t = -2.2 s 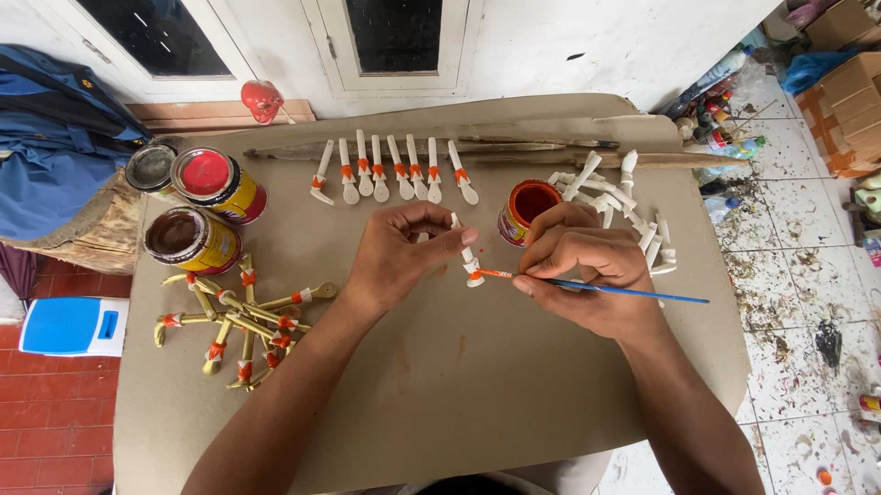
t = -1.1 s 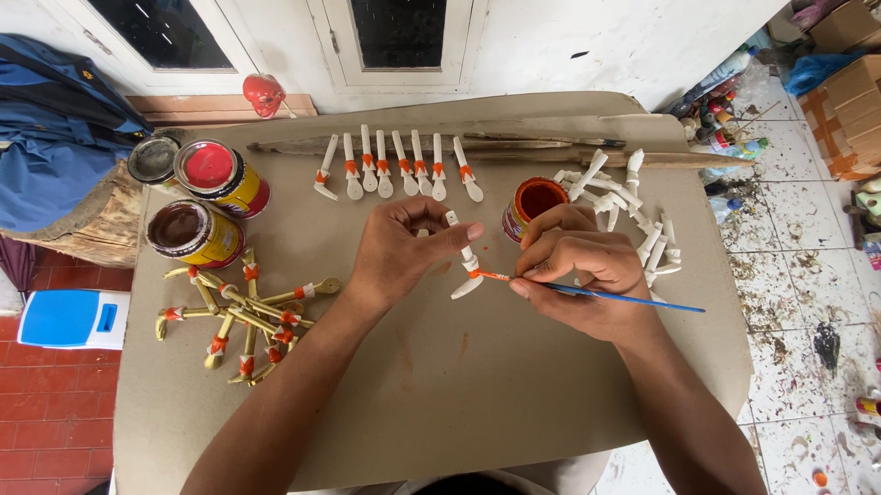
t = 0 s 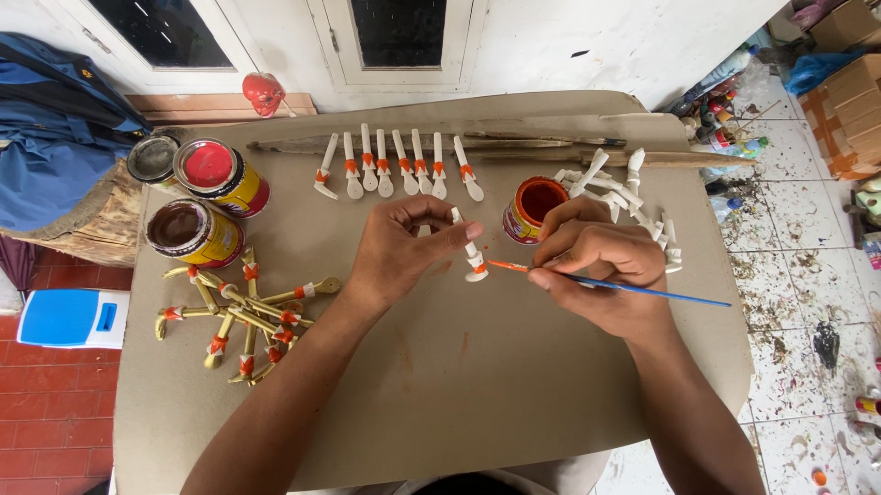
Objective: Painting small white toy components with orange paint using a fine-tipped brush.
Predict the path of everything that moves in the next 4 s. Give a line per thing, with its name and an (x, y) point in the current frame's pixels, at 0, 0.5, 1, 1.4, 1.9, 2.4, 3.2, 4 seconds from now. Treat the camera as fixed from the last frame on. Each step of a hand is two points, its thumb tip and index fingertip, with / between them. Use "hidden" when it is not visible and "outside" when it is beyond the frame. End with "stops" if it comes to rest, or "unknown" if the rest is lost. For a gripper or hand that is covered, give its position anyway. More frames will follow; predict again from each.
left hand: (478, 230)/(467, 228) (478, 229)/(480, 222) (478, 231)/(479, 221) (477, 228)/(480, 218) (477, 237)/(489, 219) (480, 238)/(490, 218) (479, 241)/(487, 223) (485, 236)/(482, 227)

